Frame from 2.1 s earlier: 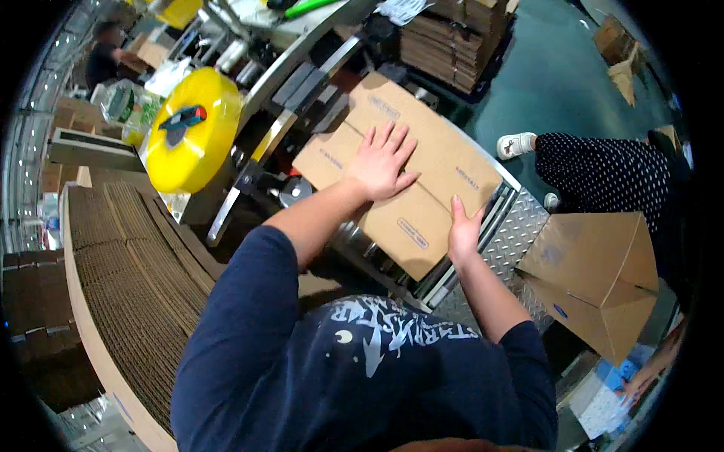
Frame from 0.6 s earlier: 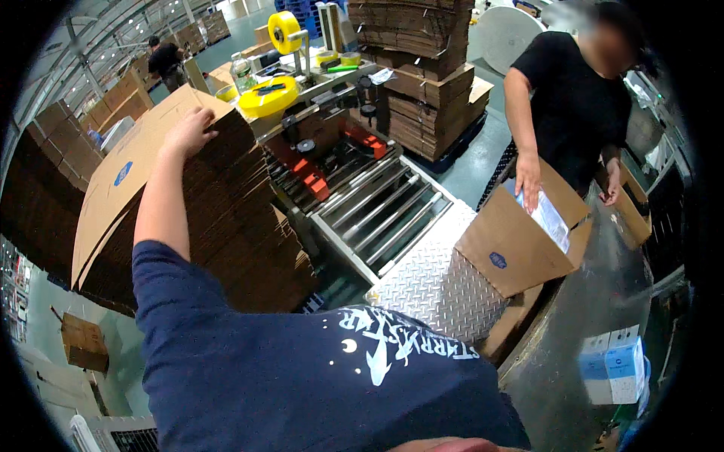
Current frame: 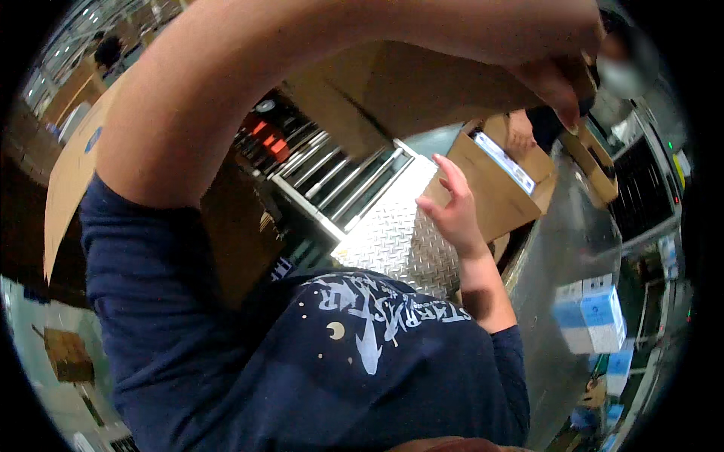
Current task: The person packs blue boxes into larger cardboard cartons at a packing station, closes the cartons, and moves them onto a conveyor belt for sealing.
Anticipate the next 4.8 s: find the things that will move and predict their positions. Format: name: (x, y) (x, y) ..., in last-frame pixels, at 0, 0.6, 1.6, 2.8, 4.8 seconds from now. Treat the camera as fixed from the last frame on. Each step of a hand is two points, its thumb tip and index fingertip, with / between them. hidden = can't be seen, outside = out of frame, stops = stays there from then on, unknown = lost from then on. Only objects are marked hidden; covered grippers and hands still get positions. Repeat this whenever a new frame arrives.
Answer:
brown cardboard carton: (424, 90) (430, 205) (421, 185) (441, 243) (467, 231)
bunch of three blue and white boxes: hidden hidden (587, 256) (587, 256) (600, 315)
left hand: (513, 27)/outside (424, 143)/(409, 100) (369, 176)/(386, 149) (374, 225)/(390, 207) (491, 313)/(507, 314)
right hand: (429, 206)/(447, 169) (445, 272)/(452, 258) (451, 157)/(456, 147) (507, 318)/(525, 306) (593, 339)/(600, 346)

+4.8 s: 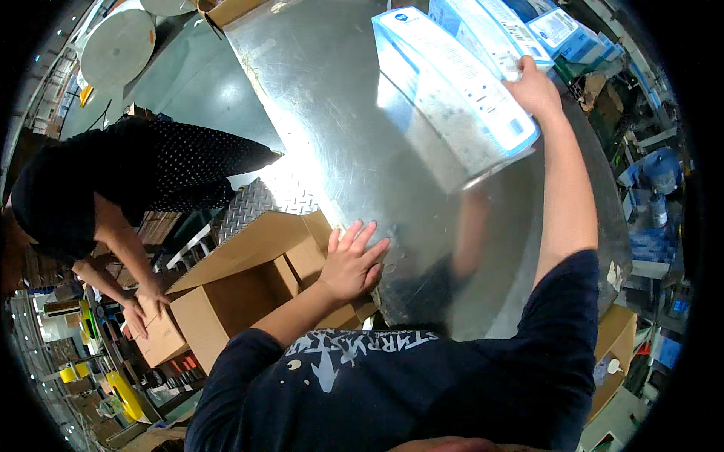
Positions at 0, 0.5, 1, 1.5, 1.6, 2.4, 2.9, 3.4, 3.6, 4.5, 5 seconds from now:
bunch of three blue and white boxes: (469, 73) (443, 97) (454, 259) (398, 354) (362, 374) (271, 333) (289, 318) (281, 311) (289, 312) stops
bunch of three blue and white boxes: hidden hidden (511, 45) (511, 45) (511, 45) (511, 45) (511, 45) (511, 45) (511, 45) (470, 75) (435, 95)
small clear plastic packet: hidden hidden hidden hidden hidden (529, 350) (544, 300) (277, 289) hidden hidden hidden
left hand: (375, 267)/(386, 243) (358, 258)/(365, 239) (374, 245)/(369, 193) (335, 293)/(340, 212) (334, 318)/(340, 250) (254, 306)/(252, 259) (257, 312)/(268, 277) (331, 288)/(334, 270) (318, 302)/(318, 290) (367, 203)/(362, 169) (351, 140)/(351, 132)
right hand: (505, 83)/(522, 69) (476, 39)/(488, 34) (513, 220)/(516, 174) (490, 315)/(513, 257) (469, 325)/(501, 271) (439, 345)/(447, 323) (541, 308)/(552, 291) (332, 280)/(332, 272) (308, 293)/(312, 290) (503, 43)/(521, 24) (462, 73)/(487, 46)

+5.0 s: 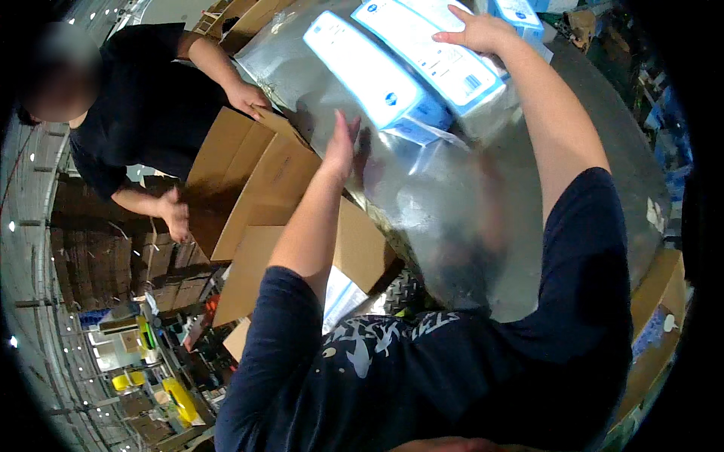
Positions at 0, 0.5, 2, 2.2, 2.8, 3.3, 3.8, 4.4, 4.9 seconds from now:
brown cardboard carton: (311, 277) (311, 277) (298, 327) (293, 339) (300, 325) (217, 339) (197, 349) (198, 363) hidden
bunch of three blue and white boxes: (413, 62) (467, 195) (248, 406) (248, 406) hidden hidden hidden hidden hidden
left hand: (361, 122)/(364, 118) (406, 217)/(406, 188) (297, 362)/(293, 345) (303, 395)/(311, 369) (271, 321)/(275, 309) (228, 325)/(214, 317) (216, 331)/(203, 326) (239, 357)/(230, 346) (209, 450)/(199, 449)
right hand: (438, 40)/(457, 11) (543, 178)/(531, 161) (348, 298)/(340, 283) (338, 333)/(327, 320) (348, 289)/(353, 265) (245, 305)/(253, 285) (236, 326)/(237, 316) (349, 278)/(352, 271) (386, 283)/(386, 278)

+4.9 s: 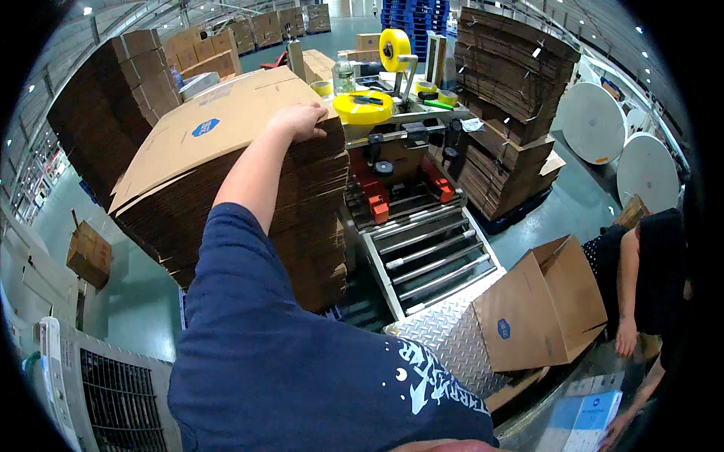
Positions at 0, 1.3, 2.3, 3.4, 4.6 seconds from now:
brown cardboard carton: (215, 124) (466, 302) (474, 299) (487, 340) (481, 354)
left hand: (318, 134)/(318, 116) (486, 244)/(481, 202) (452, 272)/(469, 245) (435, 328)/(450, 321) (461, 348)/(464, 349)
right hand: (434, 385)/(435, 384) (480, 387)/(489, 355) (531, 309)/(540, 299) (528, 413)/(542, 393) outside

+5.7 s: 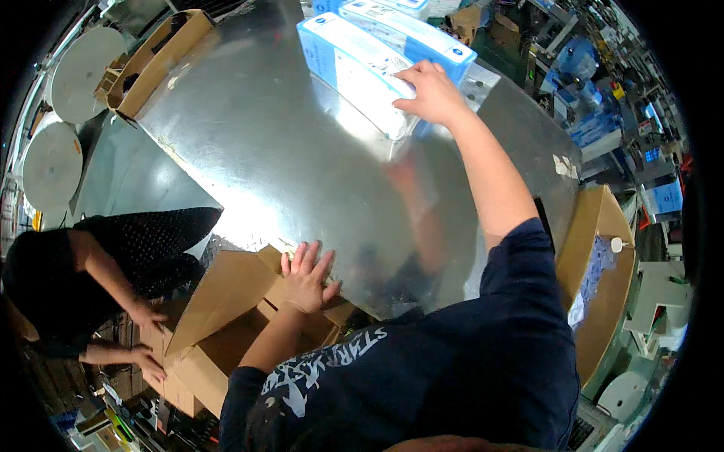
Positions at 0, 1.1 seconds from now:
pair of blue and white boxes: (382, 59) (339, 120)
right hand: (401, 103)/(402, 74) (391, 34)/(396, 8)

